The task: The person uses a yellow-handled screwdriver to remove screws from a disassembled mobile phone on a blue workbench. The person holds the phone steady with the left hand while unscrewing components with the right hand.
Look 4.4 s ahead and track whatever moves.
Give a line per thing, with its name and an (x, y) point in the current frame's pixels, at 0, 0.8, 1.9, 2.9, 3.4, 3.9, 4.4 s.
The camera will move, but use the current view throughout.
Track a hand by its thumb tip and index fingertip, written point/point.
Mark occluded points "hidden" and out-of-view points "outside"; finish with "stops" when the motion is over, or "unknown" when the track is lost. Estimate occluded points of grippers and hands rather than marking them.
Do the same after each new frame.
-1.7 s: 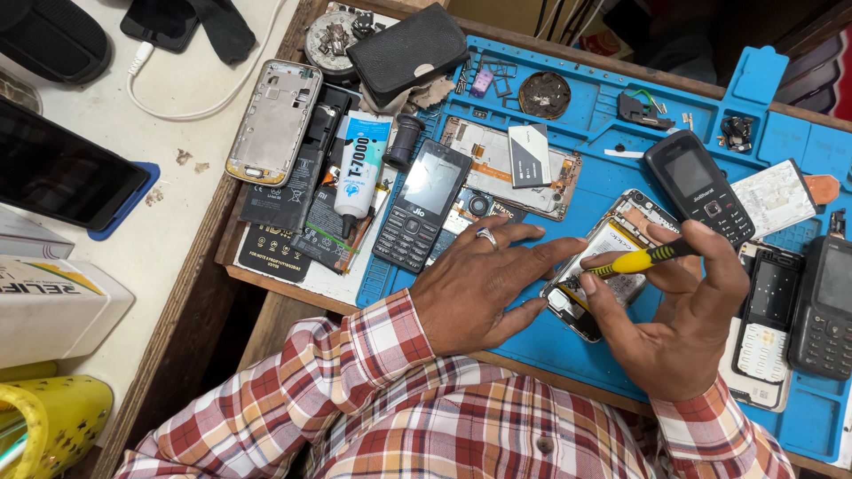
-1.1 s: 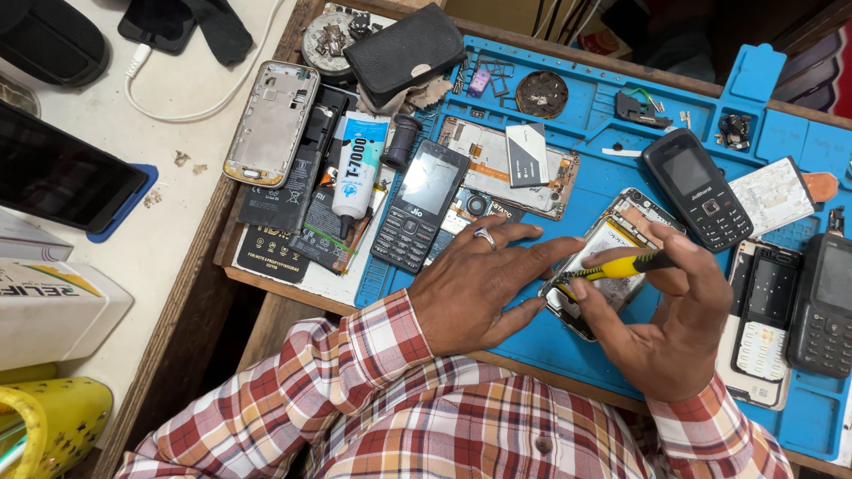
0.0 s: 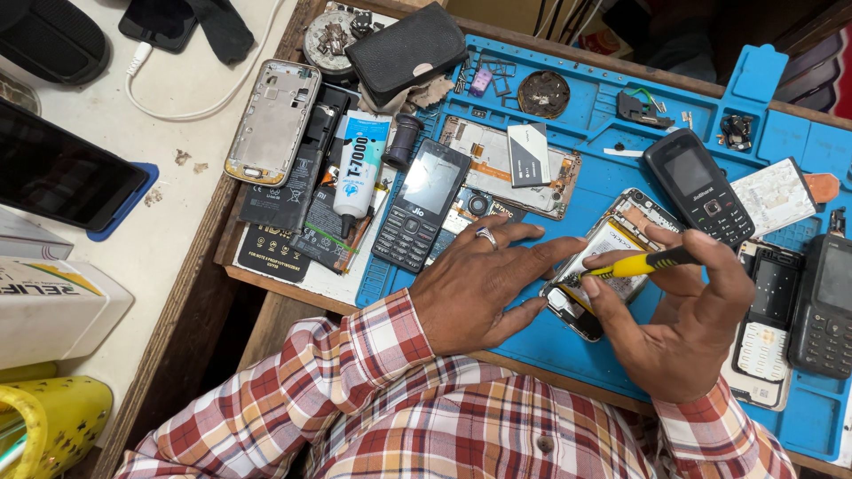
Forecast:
yellow and black screwdriver: (634, 265) (630, 267) (636, 264) (621, 276) (629, 268) stops
left hand: (545, 303)/(578, 237) (545, 303)/(580, 238) (543, 305)/(578, 239) (546, 302)/(579, 239) (546, 305)/(578, 239) (548, 307)/(547, 277) (532, 311)/(510, 306)

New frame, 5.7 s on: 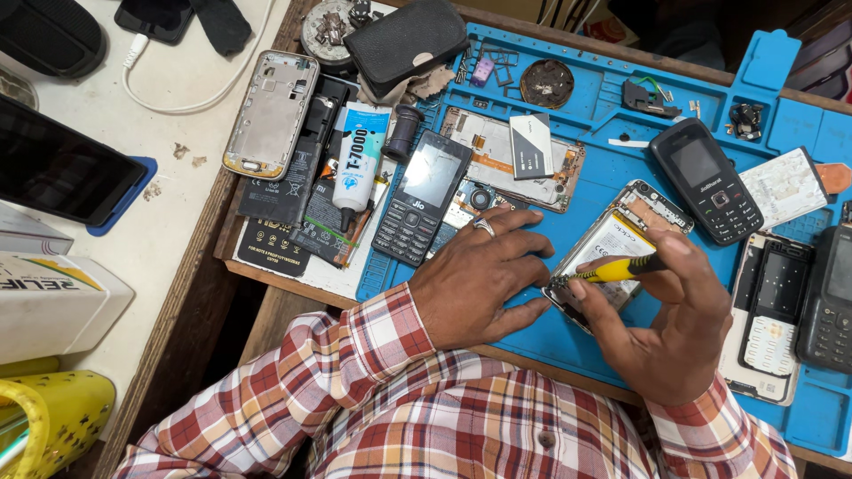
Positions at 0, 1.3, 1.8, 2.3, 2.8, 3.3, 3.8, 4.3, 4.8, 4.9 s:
yellow and black screwdriver: (616, 271) (603, 277) (607, 275) (610, 273) (588, 283) (612, 263) (612, 263) (587, 272) (594, 270) (595, 266)
right hand: (581, 286)/(664, 242) (569, 294)/(647, 251) (570, 294)/(651, 245) (573, 293)/(657, 245) (568, 304)/(607, 262) (574, 279)/(664, 229) (574, 282)/(663, 227) (560, 291)/(627, 240) (560, 281)/(638, 227) (566, 285)/(634, 226)

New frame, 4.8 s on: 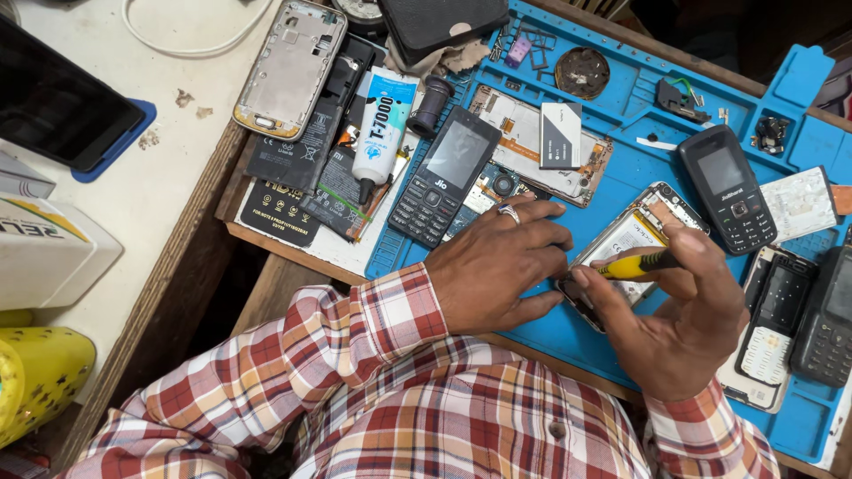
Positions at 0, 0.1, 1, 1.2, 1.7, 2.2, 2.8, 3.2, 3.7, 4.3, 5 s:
yellow and black screwdriver: (627, 267) (629, 264) (637, 269) (630, 276) (643, 266) (645, 259) (639, 266) (642, 263) (643, 263) (643, 266) (652, 257)
right hand: (585, 276)/(686, 227) (591, 280)/(682, 226) (587, 290)/(699, 246) (588, 286)/(693, 245) (593, 282)/(697, 227) (598, 276)/(706, 225) (599, 288)/(698, 237) (598, 283)/(699, 229) (598, 284)/(702, 233) (597, 285)/(698, 229) (614, 282)/(721, 232)

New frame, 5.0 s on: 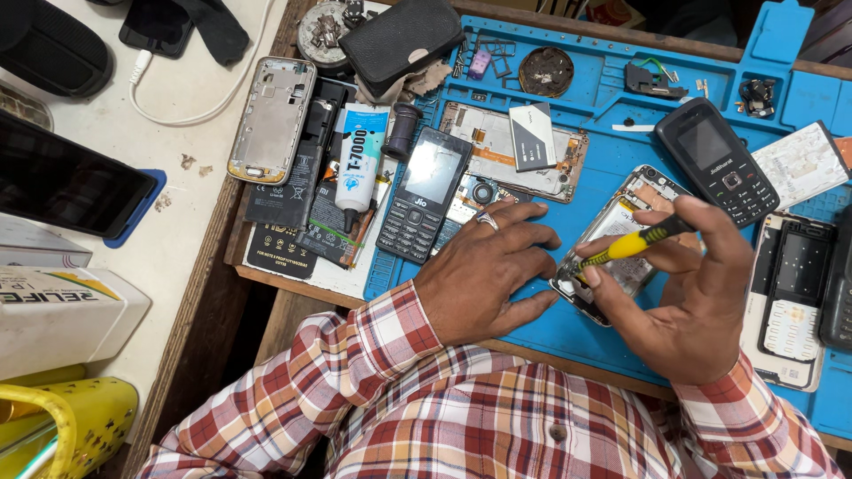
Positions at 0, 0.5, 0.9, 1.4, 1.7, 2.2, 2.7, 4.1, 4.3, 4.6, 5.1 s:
yellow and black screwdriver: (628, 245) (624, 244) (631, 238) (610, 264) (608, 260) (606, 263) (600, 274) (616, 255) (617, 260) (621, 251) (619, 251)
right hand: (601, 274)/(686, 210) (589, 270)/(677, 201) (596, 262)/(687, 190) (577, 282)/(655, 228) (574, 272)/(658, 221) (576, 276)/(658, 229) (576, 301)/(618, 245) (579, 277)/(666, 213) (582, 281)/(658, 215) (587, 275)/(672, 204) (582, 279)/(659, 211)

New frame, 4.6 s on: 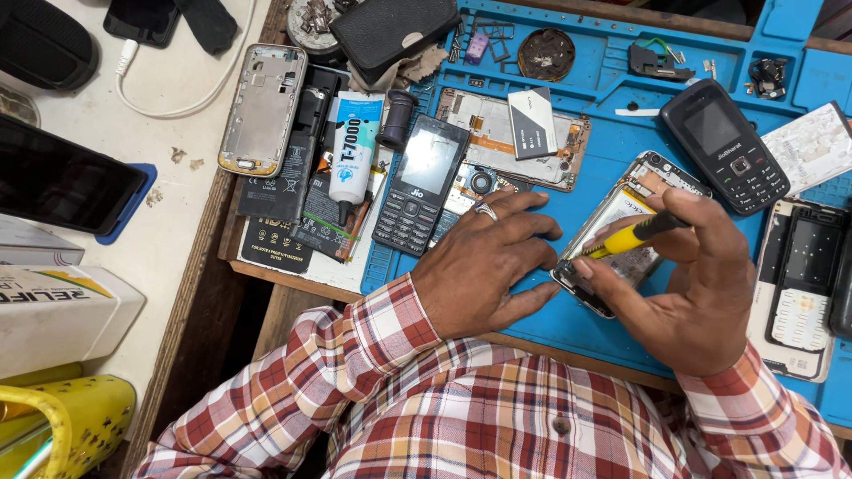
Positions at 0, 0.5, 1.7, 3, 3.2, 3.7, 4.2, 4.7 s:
right hand: (589, 265)/(679, 190) (584, 269)/(666, 197) (585, 270)/(678, 201) (590, 268)/(676, 195) (586, 272)/(676, 211) (594, 266)/(681, 194) (602, 273)/(688, 208) (607, 268)/(697, 204)

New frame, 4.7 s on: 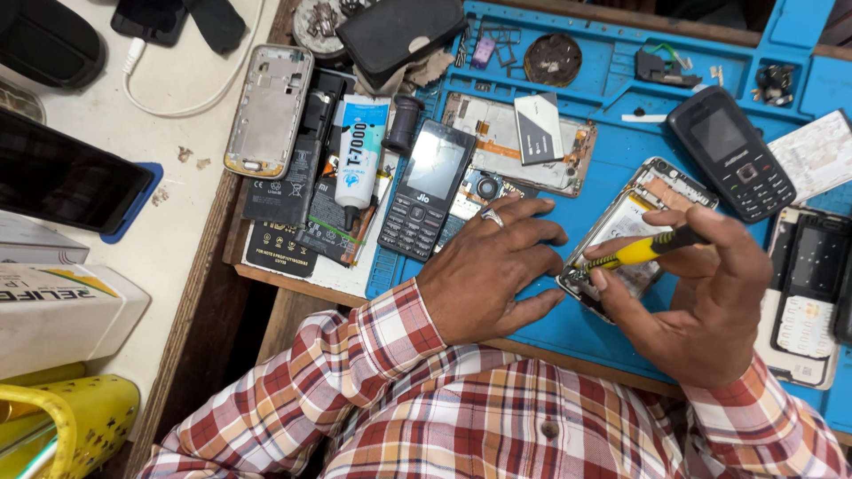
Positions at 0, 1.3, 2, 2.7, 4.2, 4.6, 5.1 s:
yellow and black screwdriver: (638, 251) (639, 252) (632, 254) (631, 257) (673, 249) (665, 249) (659, 251)
left hand: (557, 299)/(549, 274) (554, 299)/(548, 273) (554, 299)/(549, 273) (554, 300)/(548, 274) (556, 337)/(565, 262) (558, 331)/(565, 259) (559, 331)/(566, 260)
right hand: (606, 274)/(696, 212) (598, 274)/(701, 206) (597, 273)/(686, 213) (595, 276)/(686, 219) (630, 272)/(734, 197) (624, 275)/(724, 192) (619, 274)/(715, 198)

